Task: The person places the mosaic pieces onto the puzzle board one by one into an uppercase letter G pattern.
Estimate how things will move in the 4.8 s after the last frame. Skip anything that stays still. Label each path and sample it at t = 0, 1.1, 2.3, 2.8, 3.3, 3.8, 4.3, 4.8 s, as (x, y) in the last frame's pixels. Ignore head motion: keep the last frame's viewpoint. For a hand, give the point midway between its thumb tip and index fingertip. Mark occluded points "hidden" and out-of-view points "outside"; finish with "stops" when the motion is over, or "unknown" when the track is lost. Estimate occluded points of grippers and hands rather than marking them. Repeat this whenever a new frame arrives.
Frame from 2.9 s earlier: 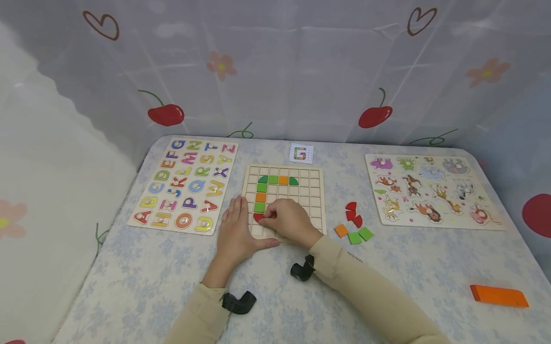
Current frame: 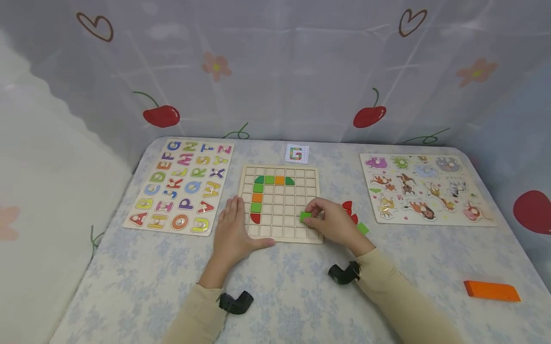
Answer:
light green square mosaic piece: (306, 217) (266, 217) stops
orange square mosaic piece: (337, 229) (337, 229) (337, 229) (337, 229) (342, 229) (321, 218) (285, 218) (278, 218)
right hand: (307, 218) (268, 217) (274, 224) (327, 227) (341, 233) (318, 220) (284, 219) (277, 220)

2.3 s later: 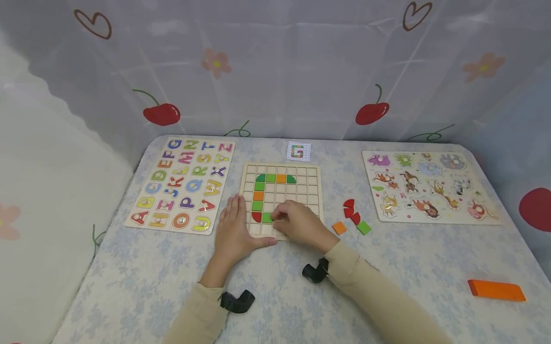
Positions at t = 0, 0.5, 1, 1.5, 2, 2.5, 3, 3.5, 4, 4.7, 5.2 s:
orange square mosaic piece: (339, 227) (339, 227) (344, 228) (323, 217) (287, 217) (279, 217) stops
right hand: (276, 223) (329, 226) (343, 232) (319, 219) (286, 218) (279, 219) (279, 220) (286, 226) (345, 220) (356, 223) (354, 230)

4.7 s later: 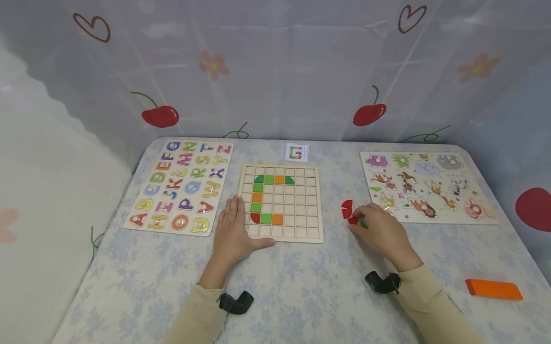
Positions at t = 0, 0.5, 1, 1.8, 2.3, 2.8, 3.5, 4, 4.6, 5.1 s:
red quarter-circle mosaic piece: (353, 220) (351, 226) (336, 224) (290, 216) stops
light green square mosaic piece: (363, 224) (363, 224) (363, 224) (363, 224) (363, 224) (363, 224) (363, 229) (349, 221) (302, 211) (290, 208)
right hand: (354, 224) (352, 230) (336, 225) (289, 221) (286, 223) (312, 223) (364, 232) (350, 222) (304, 210) (290, 209)

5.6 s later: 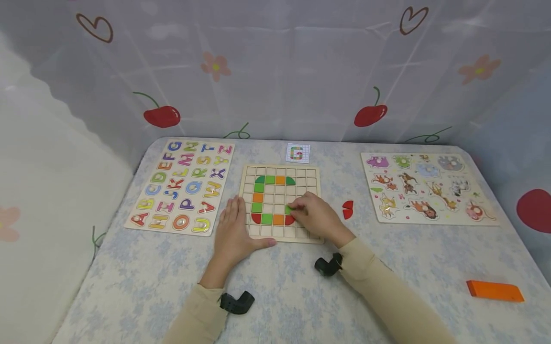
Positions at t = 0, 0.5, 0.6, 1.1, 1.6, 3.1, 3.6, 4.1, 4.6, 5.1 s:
red quarter-circle mosaic piece: (348, 213) (348, 213) (348, 213) (348, 214) (343, 215) (290, 199) stops
right hand: (292, 211) (334, 211) (343, 212) (353, 217) (344, 217) (291, 200) (303, 207) (345, 204) (351, 209) unknown

